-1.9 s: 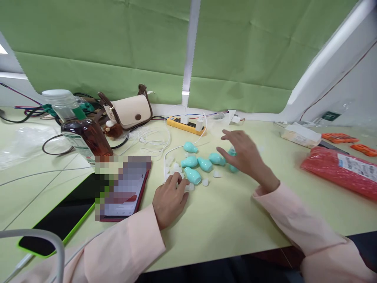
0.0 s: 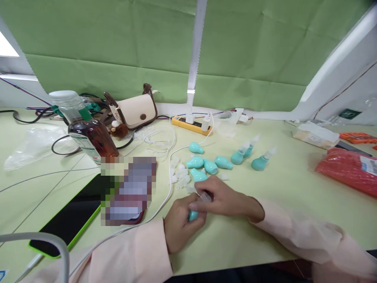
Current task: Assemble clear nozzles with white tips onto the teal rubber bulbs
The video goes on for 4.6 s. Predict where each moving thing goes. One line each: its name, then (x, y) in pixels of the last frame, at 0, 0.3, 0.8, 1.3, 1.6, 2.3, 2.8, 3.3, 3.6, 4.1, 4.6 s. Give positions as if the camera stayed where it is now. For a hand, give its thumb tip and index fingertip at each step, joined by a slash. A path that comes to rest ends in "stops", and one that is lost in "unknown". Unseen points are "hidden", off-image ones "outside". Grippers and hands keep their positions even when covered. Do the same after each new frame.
teal rubber bulb: (194, 214) (195, 218) (199, 239) (193, 194) (189, 191) (180, 191) (181, 191) stops
clear plastic nozzle: (205, 197) (202, 210) (217, 194) (202, 191) (204, 191) (204, 190) (206, 191) (214, 201) (214, 202) (216, 173) hidden
left hand: (202, 208)/(203, 213) (206, 217)/(207, 220) (210, 230)/(206, 240) (200, 197)/(199, 189) (190, 197)/(199, 191) (196, 195)/(200, 193) (192, 193)/(201, 192) (202, 204)/(209, 207) (198, 201)/(203, 206) (200, 209)/(204, 213) (189, 202)/(193, 197)
right hand: (193, 197)/(208, 200) (196, 202)/(213, 211) (200, 185)/(221, 195) (202, 188)/(204, 188) (204, 203)/(200, 188) (203, 194)/(195, 185) (205, 198)/(196, 193) (217, 208)/(212, 212) (216, 210)/(210, 212) (215, 178)/(209, 175) (215, 158)/(210, 148)

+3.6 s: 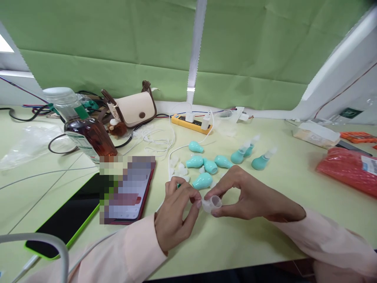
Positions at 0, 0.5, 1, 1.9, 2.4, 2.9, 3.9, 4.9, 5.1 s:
teal rubber bulb: (237, 157) (237, 157) (233, 151) (229, 145) (246, 186) (229, 194) (231, 218) (235, 178) (240, 185)
clear plastic nozzle: (213, 203) (216, 173) hidden hidden hidden hidden hidden hidden hidden
clear plastic nozzle: (243, 149) (243, 149) hidden hidden (215, 192) (216, 203) (207, 223) (211, 214) (207, 206)
white nozzle tip: (247, 145) hidden hidden hidden (206, 200) (203, 217) (205, 232) hidden hidden
left hand: (197, 202)/(202, 206) (199, 210)/(203, 213) (188, 202)/(192, 197) (193, 206)/(197, 203) (207, 219)/(201, 203) (198, 223)/(203, 226) (218, 235)/(201, 220) (212, 220)/(211, 206) (208, 211)/(206, 201)
right hand: (215, 211)/(209, 213) (215, 178)/(209, 175) (215, 158)/(210, 148) (226, 148)/(230, 142) (240, 187)/(231, 177) (217, 187)/(217, 194) (218, 226)/(221, 216) (223, 184)/(221, 176) (214, 192)/(213, 188)

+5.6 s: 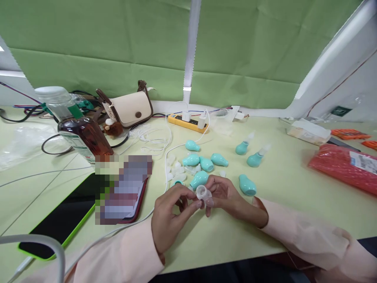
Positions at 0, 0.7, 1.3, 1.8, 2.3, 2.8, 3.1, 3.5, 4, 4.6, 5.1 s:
teal rubber bulb: (178, 185) (178, 185) (178, 185) (178, 185) (178, 185) (178, 185) (178, 185) (178, 185) (178, 185) (178, 185) (179, 176)
teal rubber bulb: (254, 160) (254, 160) (254, 160) (254, 160) (254, 160) (254, 160) (254, 160) (254, 156) (224, 187) (224, 218) (216, 223)
clear plastic nozzle: (203, 195) (205, 200) (203, 203) (204, 196) (207, 202) (220, 167) (222, 171) stops
clear plastic nozzle: (262, 152) (262, 152) (262, 152) (262, 152) (262, 152) (262, 152) (263, 149) (264, 147) (230, 172) (207, 216) (198, 207)
white nozzle tip: (267, 147) (267, 147) (267, 147) (267, 147) (267, 147) (267, 147) (268, 145) (270, 143) (234, 162) (190, 219) hidden
left hand: (198, 202)/(196, 201) (195, 203)/(202, 202) (194, 203)/(198, 211) (200, 207)/(201, 195) (197, 208)/(201, 214) (180, 204)/(188, 195) (182, 204)/(192, 193) (188, 208)/(195, 200) (204, 231)/(205, 234) (197, 208)/(187, 226) (188, 194)/(184, 198)
right hand: (207, 204)/(209, 196) (205, 208)/(212, 205) (204, 213)/(213, 209) (206, 203)/(214, 203) (205, 204)/(213, 202) (225, 169)/(224, 169) (244, 149)/(246, 137) (258, 149)/(266, 148) (231, 177)/(224, 167) (209, 227)/(200, 211) (197, 204)/(187, 199)

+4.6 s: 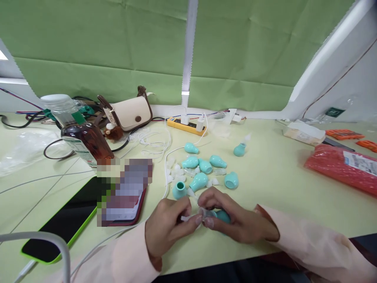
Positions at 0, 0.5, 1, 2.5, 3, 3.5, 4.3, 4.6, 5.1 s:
teal rubber bulb: (180, 190) (178, 178) (183, 168) (179, 174) stops
teal rubber bulb: (221, 217) (214, 222) (207, 190) (210, 204) (211, 206) (209, 199) (211, 205) (209, 202) (205, 206)
teal rubber bulb: (199, 182) (202, 175) (212, 163) (209, 161) stops
teal rubber bulb: (206, 167) (207, 164) (208, 154) (200, 144) stops
clear plastic nozzle: (205, 214) (197, 206) (194, 177) (203, 196) (201, 204) (207, 192) (198, 190) stops
white nozzle tip: (190, 218) hidden hidden (161, 191) (161, 191) (161, 191) hidden hidden hidden
white charging cable: (166, 194) (166, 194) (166, 194) (166, 194) (167, 184) (169, 171) stops
left hand: (196, 208)/(187, 227) (188, 196)/(184, 200) (190, 185)/(183, 186) (196, 232)/(199, 221) unknown
right hand: (208, 227)/(200, 211) (196, 205)/(187, 200) (193, 172)/(186, 173) (206, 204)/(196, 195) (202, 209)/(202, 201) (200, 201)/(210, 194) (202, 202)/(199, 205) (198, 201)/(203, 198) (203, 201)/(196, 193)

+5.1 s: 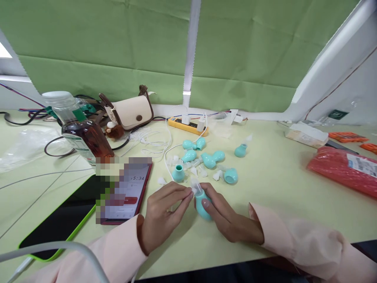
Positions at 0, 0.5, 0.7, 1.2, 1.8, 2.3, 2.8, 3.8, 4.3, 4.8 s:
teal rubber bulb: (204, 206) (205, 211) (205, 206) (206, 209) (205, 205) (213, 205) (212, 208) (209, 213) (216, 205) (208, 195)
left hand: (191, 198)/(197, 198) (191, 199)/(198, 197) (193, 194)/(196, 195) (191, 199)/(195, 203) (192, 200)/(194, 207) (193, 200)/(197, 197) (191, 198)/(197, 197) (192, 200)/(196, 204) (188, 194)/(190, 199) (183, 193)/(189, 196)
right hand: (202, 201)/(195, 193) (203, 200)/(197, 199) (202, 202)/(196, 194) (202, 209)/(196, 194) (201, 198)/(200, 196) (203, 195)/(202, 196) (203, 197)/(203, 199) (202, 202)/(201, 204) (206, 189)/(202, 194) (198, 197)/(204, 195)

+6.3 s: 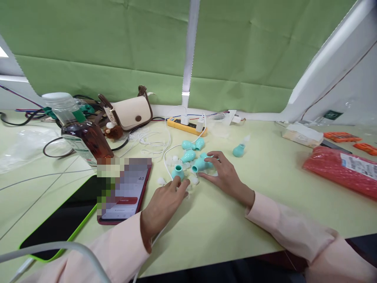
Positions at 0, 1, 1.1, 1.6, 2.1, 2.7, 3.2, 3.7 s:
teal rubber bulb: (201, 164) (189, 179) stops
teal rubber bulb: (239, 150) hidden hidden (212, 196) (212, 198) (205, 206) (213, 195) (203, 173)
clear plastic nozzle: (244, 142) (212, 190) (204, 206) (205, 195) (202, 193) (191, 206) (183, 199) (186, 197)
white nozzle tip: (247, 138) (205, 190) (197, 207) (189, 210) hidden hidden (197, 207) (197, 207)
left hand: (184, 192)/(186, 186) (200, 213)/(189, 202) (205, 220)/(190, 207) (198, 207)/(190, 213) (188, 197)/(186, 197) (197, 205)/(187, 213) (184, 181)/(181, 204) (196, 201)/(185, 201)
right hand: (200, 173)/(203, 163) (211, 187)/(213, 188) (204, 199)/(207, 203) (203, 193)/(207, 198) (210, 201)/(198, 189) (195, 217)/(196, 207) (203, 203)/(201, 191) (201, 192)/(199, 176)

